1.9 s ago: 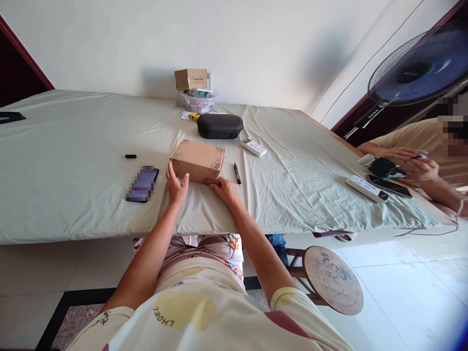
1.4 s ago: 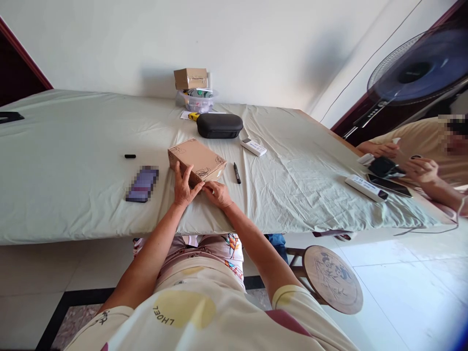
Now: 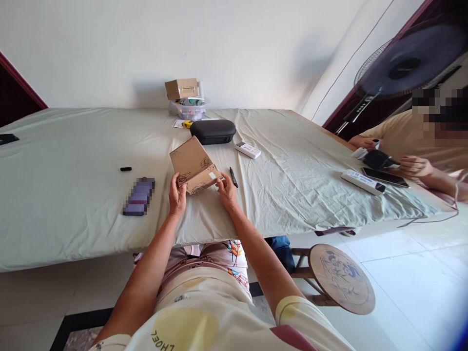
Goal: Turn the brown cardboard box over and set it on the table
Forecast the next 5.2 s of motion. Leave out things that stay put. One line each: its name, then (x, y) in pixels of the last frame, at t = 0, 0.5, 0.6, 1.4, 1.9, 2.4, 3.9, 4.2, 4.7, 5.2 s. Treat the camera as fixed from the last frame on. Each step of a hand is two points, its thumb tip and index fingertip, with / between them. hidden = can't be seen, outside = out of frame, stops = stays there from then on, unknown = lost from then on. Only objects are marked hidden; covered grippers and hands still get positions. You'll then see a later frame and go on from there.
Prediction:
left hand: (183, 185)/(178, 174) (190, 185)/(184, 178) (189, 185)/(183, 178) (187, 185)/(185, 185) (187, 186)/(188, 189) (187, 186)/(188, 193) (187, 183)/(172, 172) (185, 183)/(174, 172) (178, 180)/(175, 173) (171, 179)/(179, 172)
right hand: (217, 179)/(218, 174) (210, 185)/(209, 178) (208, 187)/(207, 181) (209, 187)/(209, 187) (210, 186)/(210, 186) (210, 183)/(212, 177) (197, 195)/(190, 188) (201, 188)/(198, 184) (224, 174)/(227, 171) (225, 174)/(225, 176)

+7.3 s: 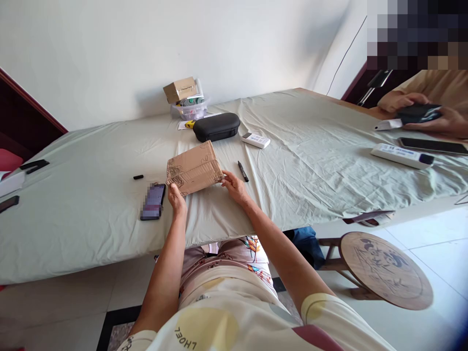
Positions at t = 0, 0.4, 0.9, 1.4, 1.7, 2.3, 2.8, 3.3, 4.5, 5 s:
brown cardboard box with floral corner print: (195, 168) (201, 167) (205, 165) (204, 165) (204, 165) (205, 167) (206, 166) (204, 164) (204, 168) (204, 168)
left hand: (170, 183)/(172, 177) (189, 182)/(174, 173) (184, 185)/(179, 176) (188, 184)/(181, 174) (187, 186)/(178, 173) (184, 185)/(180, 174) (188, 184)/(183, 174) (182, 183)/(184, 179) (191, 184)/(178, 176) (202, 188)/(177, 174)
right hand: (220, 179)/(219, 172) (228, 174)/(226, 171) (234, 171)/(233, 173) (232, 171)/(233, 173) (233, 170)/(233, 173) (234, 171)/(233, 174) (212, 188)/(205, 179) (218, 182)/(215, 169) (230, 174)/(231, 169) (229, 173)/(230, 167)

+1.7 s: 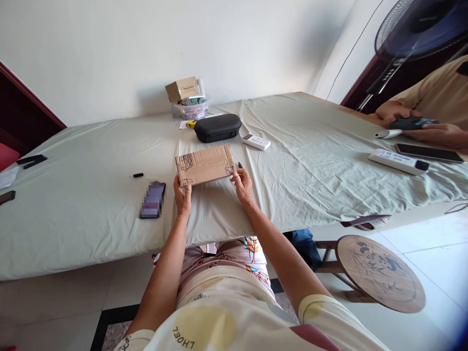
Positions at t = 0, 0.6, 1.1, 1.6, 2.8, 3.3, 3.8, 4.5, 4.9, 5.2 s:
left hand: (188, 185)/(179, 172) (185, 184)/(181, 173) (188, 184)/(183, 173) (182, 182)/(185, 178) (191, 183)/(178, 175) (202, 188)/(177, 173) (199, 186)/(178, 174) (196, 183)/(179, 174) stops
right hand: (234, 171)/(233, 174) (234, 171)/(233, 174) (212, 188)/(205, 179) (218, 182)/(216, 169) (231, 174)/(231, 169) (230, 174)/(230, 168) (222, 179)/(229, 164) (231, 173)/(231, 167) (238, 174)/(233, 168) (206, 195)/(200, 183)

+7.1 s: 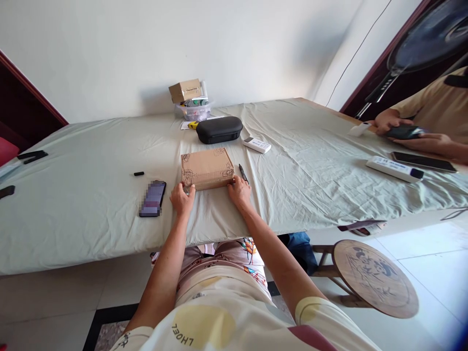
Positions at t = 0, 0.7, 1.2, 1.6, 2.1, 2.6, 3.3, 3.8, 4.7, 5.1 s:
left hand: (192, 186)/(186, 185) (197, 188)/(188, 184) (196, 183)/(183, 178) (185, 183)/(181, 177) (185, 183)/(184, 182) (184, 184)/(184, 184) (188, 183)/(188, 185) (184, 182)/(184, 183) (193, 190)/(190, 190) (204, 188)/(186, 181)
right hand: (229, 184)/(230, 179) (229, 183)/(231, 176) (231, 177)/(236, 166) (236, 177)/(235, 168) (232, 179)/(231, 168) (216, 187)/(208, 175) (232, 180)/(231, 165) (233, 178)/(242, 162) (229, 185)/(232, 173) (216, 184)/(234, 168)

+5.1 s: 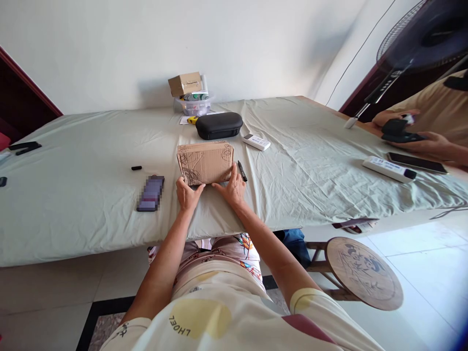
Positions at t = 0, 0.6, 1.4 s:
left hand: (203, 183)/(184, 176) (197, 178)/(180, 172) (181, 180)/(181, 175)
right hand: (215, 179)/(234, 164) (225, 173)/(229, 166) (234, 170)/(231, 169)

